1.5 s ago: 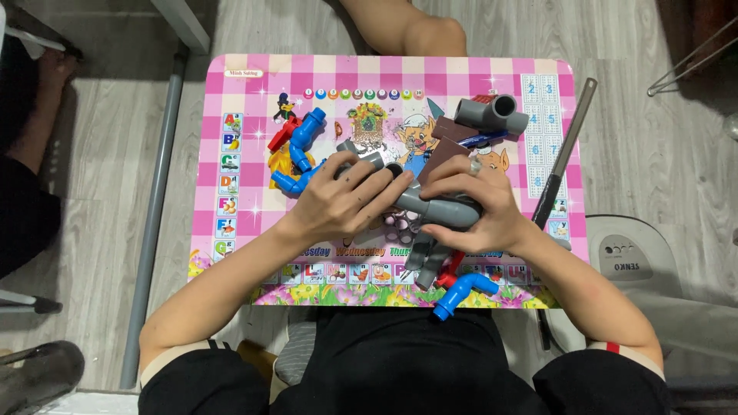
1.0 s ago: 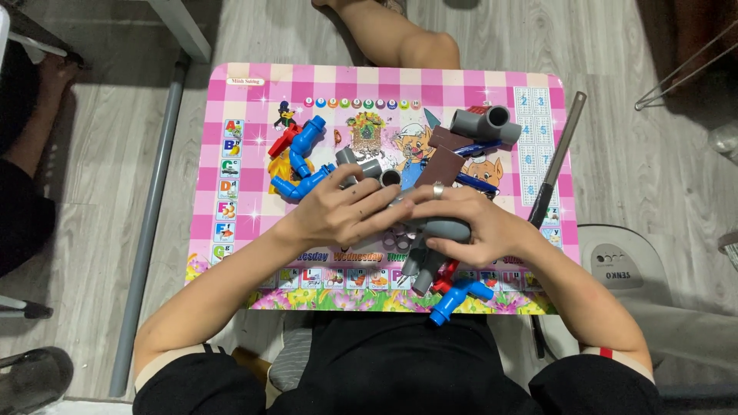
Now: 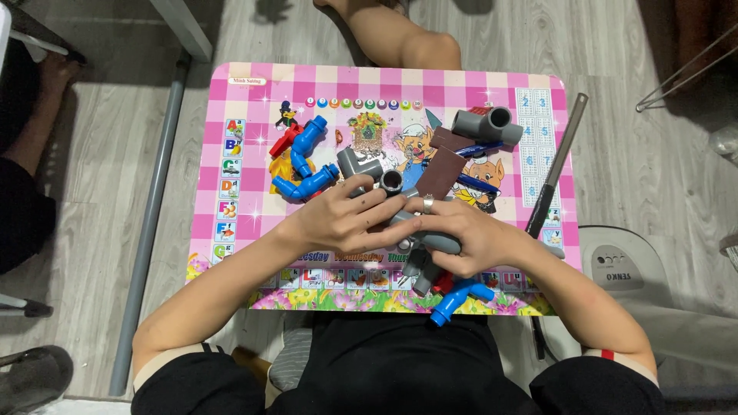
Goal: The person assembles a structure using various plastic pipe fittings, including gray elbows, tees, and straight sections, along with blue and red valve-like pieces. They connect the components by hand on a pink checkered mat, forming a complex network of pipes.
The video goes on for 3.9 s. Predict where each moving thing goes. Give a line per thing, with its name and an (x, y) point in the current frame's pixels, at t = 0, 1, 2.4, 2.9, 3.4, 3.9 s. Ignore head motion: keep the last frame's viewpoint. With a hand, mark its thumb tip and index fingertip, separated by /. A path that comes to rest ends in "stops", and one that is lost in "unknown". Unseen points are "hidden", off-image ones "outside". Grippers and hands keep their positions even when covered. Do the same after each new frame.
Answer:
gray pipe with elbow: (431, 240) (426, 240) (424, 240) (422, 240) (411, 242) (405, 242)
left hand: (396, 229)/(423, 220) (389, 235)/(422, 221) (399, 238)/(424, 229) (398, 225)/(390, 201) (391, 226)/(379, 214) (381, 215)/(367, 214)
right hand: (433, 246)/(404, 238) (435, 246)/(399, 243) (432, 248)/(419, 252) (424, 250)/(404, 253) (413, 262)/(394, 261) (409, 251)/(397, 251)

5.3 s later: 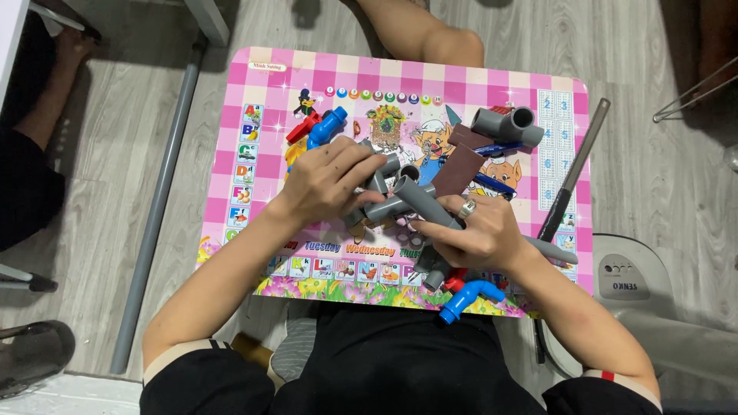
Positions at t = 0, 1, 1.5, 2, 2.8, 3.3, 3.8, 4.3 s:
gray pipe with elbow: (431, 210) (428, 214) (427, 214) (429, 205) (420, 242) (451, 195) (456, 186) (454, 187)
short gray pipe coupling: (382, 167) (389, 188) (394, 188) (394, 170) (376, 228) (419, 152) (409, 146) (397, 162)
blue tap with red handle: (322, 131) (322, 131) (322, 131) (322, 131) (322, 131) (322, 131) (329, 117) (345, 143)
left hand: (390, 199)/(387, 156) (391, 177)/(404, 171) (397, 184)/(406, 175) (310, 148)/(320, 76) (340, 223)/(400, 129) (326, 124)/(321, 91) (341, 117)/(338, 101) (354, 141)/(380, 132)
right hand: (436, 225)/(418, 226) (429, 228)/(409, 224) (430, 228)/(410, 225) (427, 233)/(415, 221) (428, 259)/(418, 260) (446, 220)/(432, 210) (456, 199)/(462, 172) (462, 189)/(457, 171)

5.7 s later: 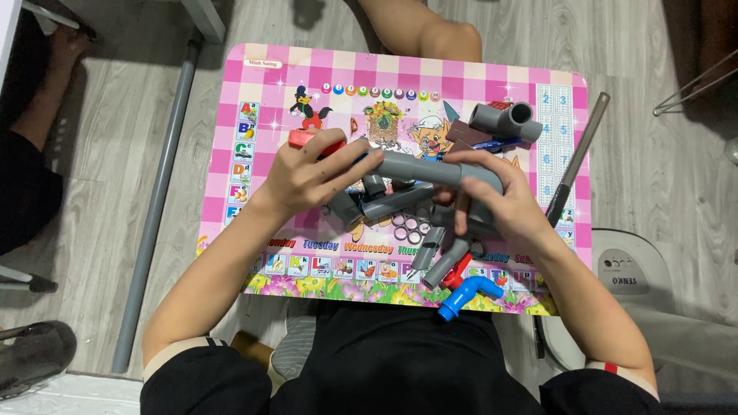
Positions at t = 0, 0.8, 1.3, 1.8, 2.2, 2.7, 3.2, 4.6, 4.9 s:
gray pipe with elbow: (450, 174) (459, 169) (457, 158) (453, 193) (455, 174) (453, 184) (451, 179) (452, 188) (454, 194)
short gray pipe coupling: (390, 165) (385, 164) (381, 155) (383, 180) (384, 167) (383, 175) (382, 168) (389, 173) (393, 180)
left hand: (364, 151)/(378, 148) (379, 178)/(374, 140) (366, 163)/(362, 134) (381, 189)/(365, 153) (383, 179)/(367, 149) (387, 187)/(365, 157) (381, 178)/(361, 151) (386, 171)/(373, 146) (390, 181)/(383, 157)
right hand: (469, 184)/(448, 159) (461, 193)/(498, 126) (476, 216)/(500, 135) (489, 191)/(503, 143) (482, 204)/(498, 141) (496, 172)/(502, 137) (479, 221)/(493, 148) (472, 201)/(493, 159) (483, 193)/(499, 150)

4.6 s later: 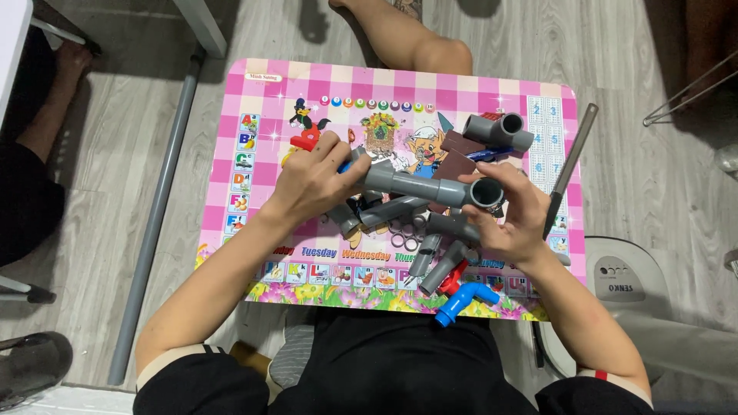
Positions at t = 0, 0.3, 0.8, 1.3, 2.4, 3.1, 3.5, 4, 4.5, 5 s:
gray pipe with elbow: (441, 191) (443, 198) (431, 204) (432, 213) (444, 203) (437, 213) (428, 222) (421, 233) stops
short gray pipe coupling: (379, 179) (384, 186) (385, 197) (387, 200) (382, 191) (379, 189) (370, 203) (364, 210) stops
blue tap with red handle: (331, 163) (331, 172) (330, 180) (332, 183) (326, 172) (327, 167) (319, 180) stops
left hand: (376, 177)/(363, 153) (382, 187)/(373, 164) (381, 198)/(376, 175) (372, 188)/(371, 181) (360, 169)/(360, 167) (358, 168)/(363, 161) (362, 171)/(353, 179) (351, 162)/(345, 183) stops
right hand: (460, 204)/(478, 163) (470, 195)/(484, 154) (451, 201)/(431, 198) (427, 216)/(425, 195) (438, 216)/(426, 192) (435, 233)/(420, 191) (420, 236)/(401, 194) (419, 248)/(397, 204) (420, 253)/(399, 212) (420, 252)/(397, 212)

